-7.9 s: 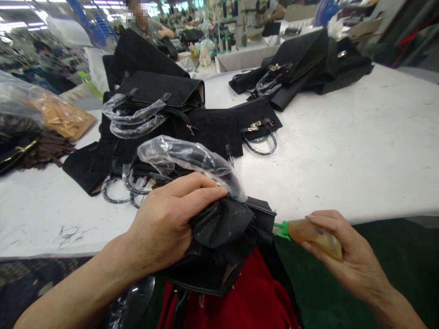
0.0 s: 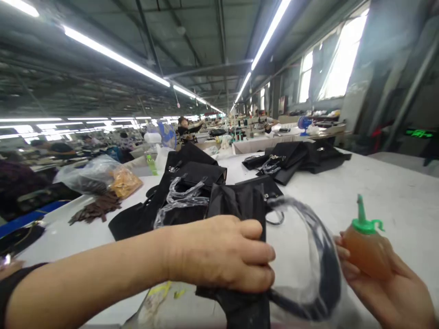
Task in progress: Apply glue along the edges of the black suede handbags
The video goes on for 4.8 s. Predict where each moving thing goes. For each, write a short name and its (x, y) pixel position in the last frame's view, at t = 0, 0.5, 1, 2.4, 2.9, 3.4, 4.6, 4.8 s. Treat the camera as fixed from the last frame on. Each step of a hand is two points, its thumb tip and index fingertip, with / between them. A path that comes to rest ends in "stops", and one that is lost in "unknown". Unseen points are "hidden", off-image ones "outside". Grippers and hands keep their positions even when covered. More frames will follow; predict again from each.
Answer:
black suede handbag with plastic-wrapped handles: (237, 247) (258, 247) (259, 239) (225, 274) (225, 279) (225, 284) (230, 293) (231, 294)
amber glue bottle with green nozzle: (367, 249) (318, 218) (287, 215) (260, 214) (325, 246) (328, 270) (326, 281) (323, 277)
left hand: (252, 278)/(259, 278) (236, 298)/(235, 295) (246, 245)/(258, 243) unknown
right hand: (371, 241)/(350, 230) (321, 202)/(303, 206) (286, 201)/(274, 205) (269, 202)/(262, 200) (331, 235)/(322, 229) (330, 255)/(325, 252) (318, 280)/(326, 267) (316, 279)/(322, 266)

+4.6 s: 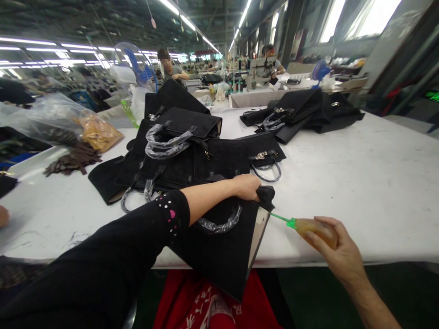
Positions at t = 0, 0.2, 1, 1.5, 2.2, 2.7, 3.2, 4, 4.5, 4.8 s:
black suede handbag with plastic-wrapped handles: (219, 239) (220, 240) (218, 238) (218, 239) (219, 238) (218, 238) (217, 239) (229, 217) (237, 218) (238, 214)
amber glue bottle with green nozzle: (314, 232) (312, 229) (310, 233) (308, 245) (307, 262) (309, 252) (303, 278) (315, 272) (317, 244) (313, 236)
left hand: (262, 202)/(254, 196) (261, 202)/(254, 196) (259, 201)/(254, 197) (259, 200)/(255, 197) (259, 200)/(255, 197) (258, 200)/(254, 197) (258, 200)/(255, 196) (262, 185)/(256, 184) (262, 197)/(261, 199) (264, 188)/(263, 188)
right hand: (307, 232)/(315, 221) (305, 231)/(312, 220) (306, 237)/(309, 225) (305, 247)/(306, 233) (302, 266)/(302, 249) (306, 263)/(308, 246) (300, 286)/(299, 265) (310, 281)/(309, 257) (312, 246)/(314, 229) (308, 238)/(311, 224)

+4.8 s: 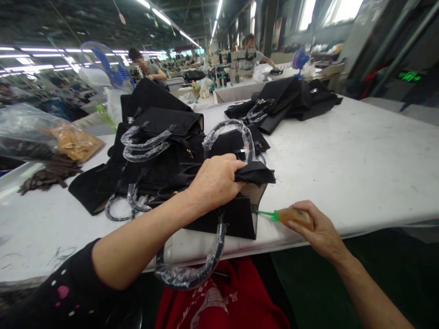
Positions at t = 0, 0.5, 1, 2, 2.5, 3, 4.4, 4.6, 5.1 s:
black suede handbag with plastic-wrapped handles: (219, 207) (216, 206) (211, 212) (207, 222) (205, 227) (199, 239) (200, 257) stops
amber glue bottle with green nozzle: (295, 218) (293, 215) (295, 225) (294, 244) (297, 251) (297, 261) (298, 267) (296, 262) (299, 273)
left hand: (243, 179)/(243, 179) (241, 178)/(240, 180) (230, 186)/(234, 190) (218, 201)/(221, 208) (217, 210)/(218, 220) (208, 224)/(212, 234) (199, 244)/(209, 254) (197, 244)/(209, 254) (197, 245)/(211, 251)
right hand: (291, 221)/(294, 208) (288, 218)/(292, 206) (290, 228)/(292, 217) (291, 247)/(291, 232) (293, 251)/(292, 235) (293, 263)/(291, 245) (293, 267)/(293, 249) (290, 265)/(291, 249) (291, 268)/(291, 252)

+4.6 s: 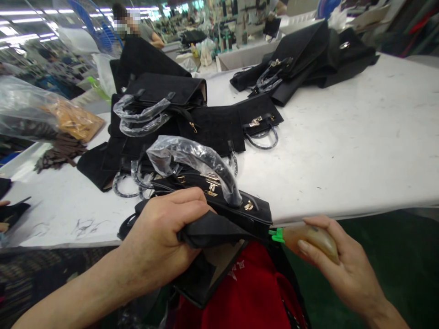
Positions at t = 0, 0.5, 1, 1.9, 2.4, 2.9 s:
black suede handbag with plastic-wrapped handles: (206, 236) (205, 237) (205, 241) (208, 247) (209, 245) (210, 243)
amber glue bottle with green nozzle: (309, 240) (310, 250) (308, 249) (312, 257) (313, 254) (313, 250)
left hand: (204, 222)/(216, 232) (203, 223)/(218, 229) (203, 228)/(220, 231) (210, 231)/(226, 234) (209, 233)/(229, 234) (209, 234)/(230, 233)
right hand: (301, 243)/(303, 227) (302, 246)/(302, 230) (303, 243)/(302, 230) (304, 254)/(303, 234) (304, 251)/(304, 232) (305, 249)/(306, 232)

